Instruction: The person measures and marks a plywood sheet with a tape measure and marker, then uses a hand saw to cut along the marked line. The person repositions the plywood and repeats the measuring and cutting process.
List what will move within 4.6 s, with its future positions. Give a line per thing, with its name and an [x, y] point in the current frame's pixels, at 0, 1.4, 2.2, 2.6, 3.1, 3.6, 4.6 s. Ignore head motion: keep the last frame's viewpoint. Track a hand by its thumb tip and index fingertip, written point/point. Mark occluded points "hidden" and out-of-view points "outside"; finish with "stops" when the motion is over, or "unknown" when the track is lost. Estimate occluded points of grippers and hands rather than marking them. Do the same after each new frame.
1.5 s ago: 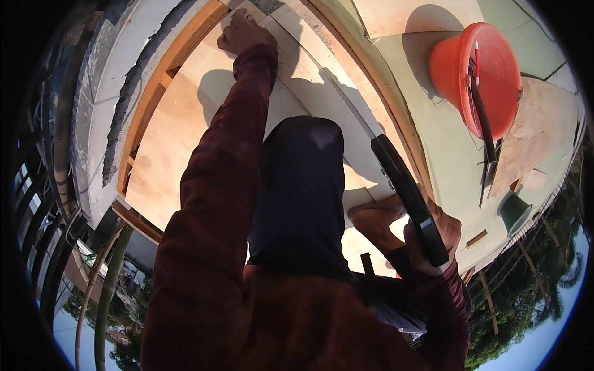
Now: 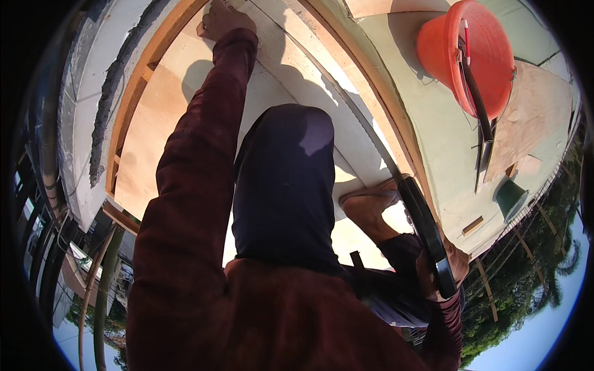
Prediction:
hand saw with black handle: [405, 184] [393, 166] [416, 201] [423, 210] [401, 177] [375, 138] [369, 133]
left hand: [228, 7]/outside [228, 8]/outside [226, 8]/[223, 0] [225, 6]/outside [228, 6]/outside [225, 6]/outside [278, 164]/[280, 156]
right hand: [415, 231]/[422, 196] [412, 224]/[419, 190] [428, 244]/[435, 218] [427, 246]/[436, 213] [417, 234]/[426, 200] [412, 222]/[417, 188] [384, 191]/[395, 146]

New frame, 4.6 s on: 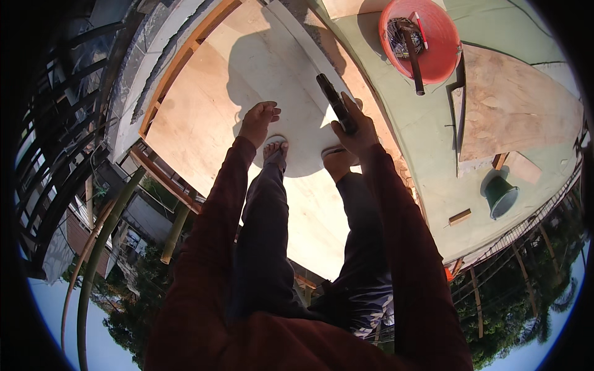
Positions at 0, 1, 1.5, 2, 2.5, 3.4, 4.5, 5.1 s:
hand saw with black handle: [326, 86] [317, 65] [320, 63] [330, 86] [328, 84] [344, 107] [355, 114] [361, 130]
left hand: [269, 104]/[274, 102] [339, 149]/[347, 149] [353, 161]/[353, 156] [332, 158]/[343, 152] [329, 158]/[341, 148] [330, 156]/[341, 147] [333, 150]/[339, 142] [336, 148]/[339, 141]
right hand: [337, 127]/[345, 96] [334, 99]/[331, 77] [340, 101]/[335, 83] [357, 133]/[350, 100] [362, 139]/[352, 107] [370, 159]/[361, 125] [383, 173]/[375, 142] [384, 183]/[378, 151]

